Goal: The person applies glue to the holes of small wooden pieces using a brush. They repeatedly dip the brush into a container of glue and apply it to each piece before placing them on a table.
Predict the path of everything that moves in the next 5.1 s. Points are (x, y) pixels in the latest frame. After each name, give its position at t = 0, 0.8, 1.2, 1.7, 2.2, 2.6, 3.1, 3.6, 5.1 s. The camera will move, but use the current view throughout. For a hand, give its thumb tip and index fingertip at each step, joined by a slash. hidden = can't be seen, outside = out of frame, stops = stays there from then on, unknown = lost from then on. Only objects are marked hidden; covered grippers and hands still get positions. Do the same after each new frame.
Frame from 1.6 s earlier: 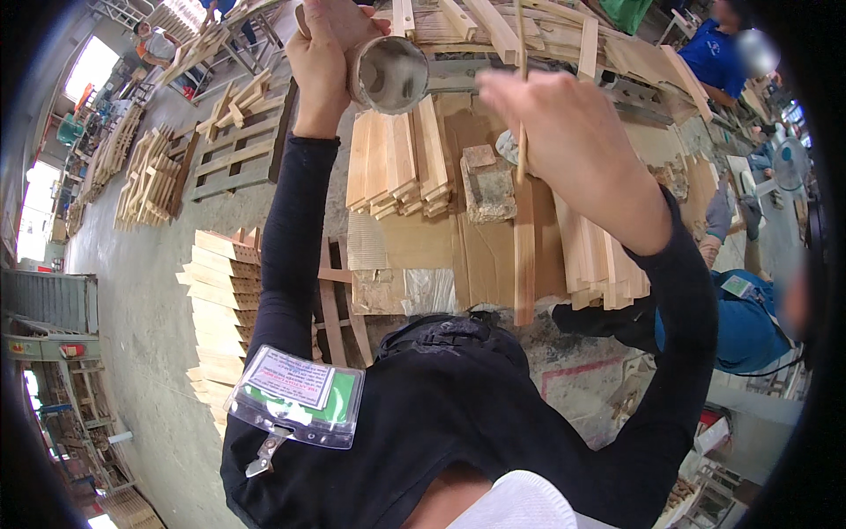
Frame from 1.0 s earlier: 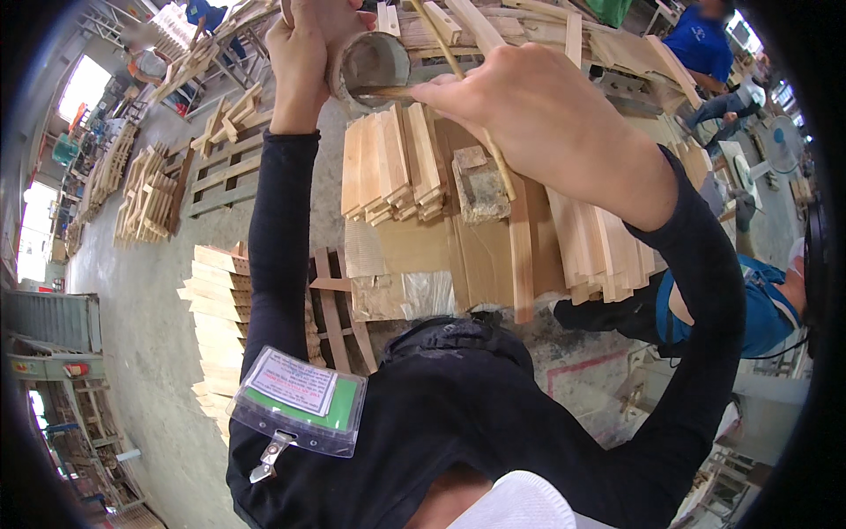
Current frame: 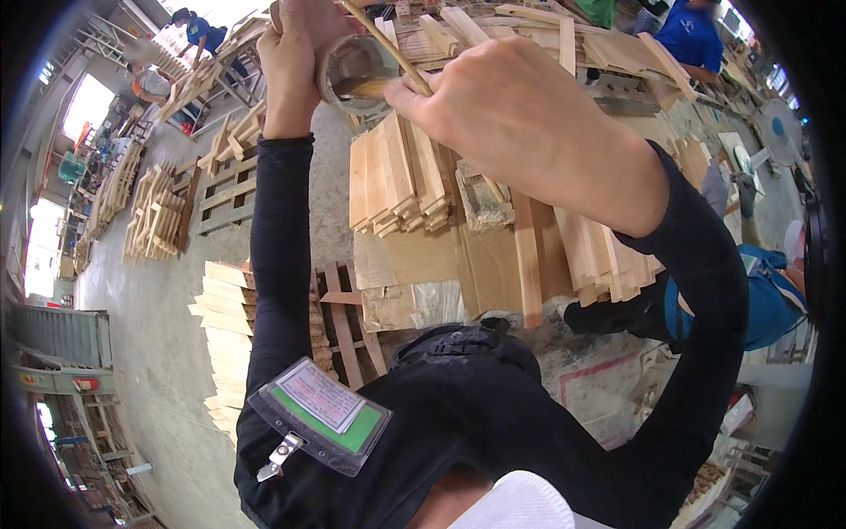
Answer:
glue cup with wooden holder: (354, 70) (357, 61) (363, 56) (372, 70) (382, 81) (387, 77) (383, 71) (411, 60) (401, 86)
flat wooden spatula: (373, 90) (390, 71) (406, 36) (415, 49) (437, 89) (430, 103) (446, 66) (469, 104) (443, 75)
thin wooden glue stick: (394, 53) (474, 72) (488, 46) (499, 47) (507, 84) (512, 90) (529, 68) (542, 108) (535, 71)
left hand: outside outside outside outside outside outside outside outside outside/(387, 5)
right hand: (443, 107)/(391, 88) (486, 95)/(429, 69) (489, 76)/(438, 42) (510, 89)/(450, 57) (503, 112)/(468, 88) (503, 122)/(471, 100) (532, 99)/(491, 61) (517, 135)/(499, 114) (533, 116)/(479, 84)

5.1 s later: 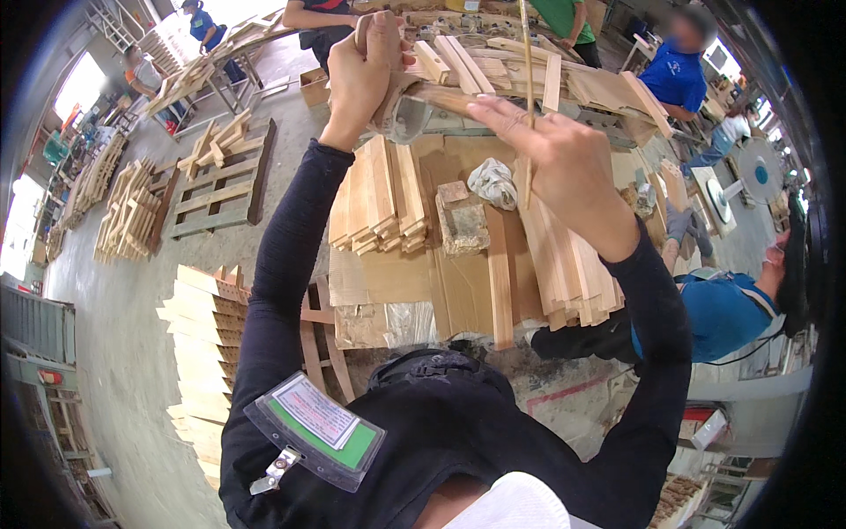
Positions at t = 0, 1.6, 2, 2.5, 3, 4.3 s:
glue cup with wooden holder: (402, 106) (407, 104) (410, 92) (437, 150) (456, 220) (464, 213)
flat wooden spatula: (447, 99) (438, 135) (452, 132) (542, 213) (532, 219) (358, 271)
thin wooden glue stick: (530, 103) (489, 156) (495, 164) (563, 238) (565, 253) (425, 283)
left hand: (383, 16)/(399, 26) (339, 60)/(360, 58) (349, 54)/(367, 52) (408, 98)/(411, 105) (445, 178)/(449, 169) (375, 287)/(379, 287)
right hand: (524, 144)/(479, 111) (484, 214)/(465, 158) (492, 204)/(478, 156) (548, 240)/(550, 218) (546, 252)/(547, 237) (405, 301)/(400, 278)

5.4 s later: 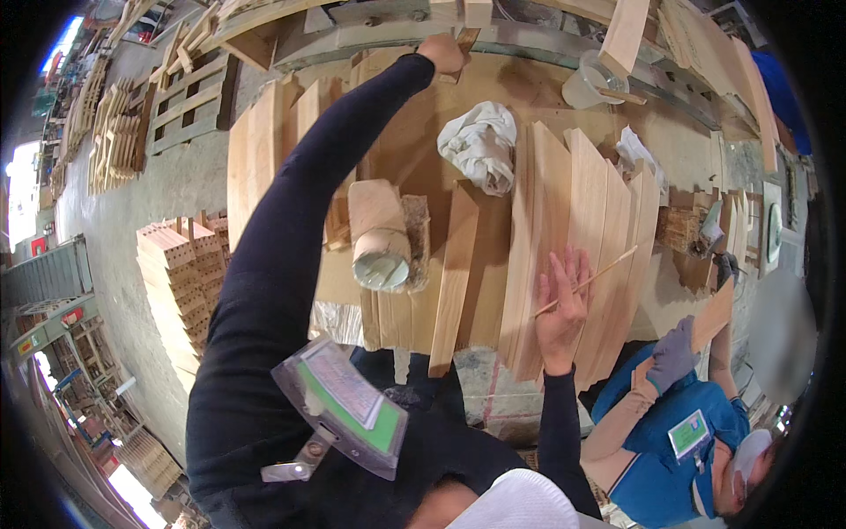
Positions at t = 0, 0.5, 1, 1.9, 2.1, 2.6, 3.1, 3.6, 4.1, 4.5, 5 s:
thin wooden glue stick: (584, 282) (585, 285) (581, 266) (567, 262) (566, 266) (561, 257) (563, 262) (561, 267) (569, 268) (570, 271) (555, 264)
left hand: (467, 59)/(445, 60) (469, 40)/(461, 37) (326, 123)/(326, 100) (287, 313)/(279, 287) (286, 330)/(274, 306) outside outside (380, 481)/(392, 463) (319, 331)/(320, 326) (323, 333)/(320, 330) (330, 308)/(328, 304)
right hand: (551, 278)/(557, 254) (549, 279)/(555, 256) (551, 262)/(556, 244) (538, 274)/(542, 255) (546, 274)/(548, 255) (535, 272)/(537, 253) (534, 273)/(539, 253) (533, 276)/(538, 257) (540, 279)/(542, 258) (541, 281)/(542, 260) (531, 277)/(534, 257)

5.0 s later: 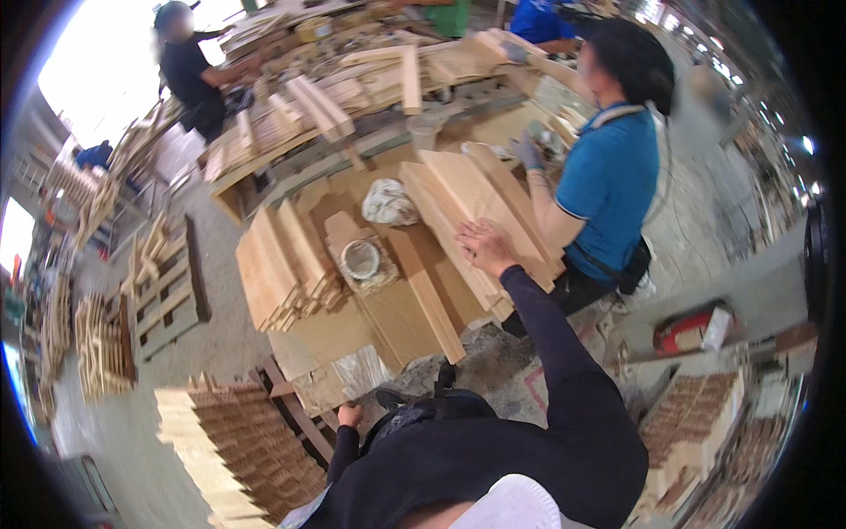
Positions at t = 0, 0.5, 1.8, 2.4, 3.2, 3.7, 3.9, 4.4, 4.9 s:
thin wooden glue stick: (472, 231) (467, 228) (436, 260) (414, 261) (465, 237) stops
left hand: (355, 406)/(351, 407) (322, 411)/(323, 417) (330, 411)/(330, 413) (334, 408)/(333, 410) (338, 417)/(337, 419) (343, 413)/(345, 413) (345, 418)/(347, 417) (348, 417)/(350, 416) (347, 422)/(344, 424)
right hand: (466, 251)/(457, 238) (460, 251)/(453, 240) (431, 281)/(417, 275) (404, 285)/(391, 276) (458, 255)/(448, 249) (462, 255)/(453, 250) stops

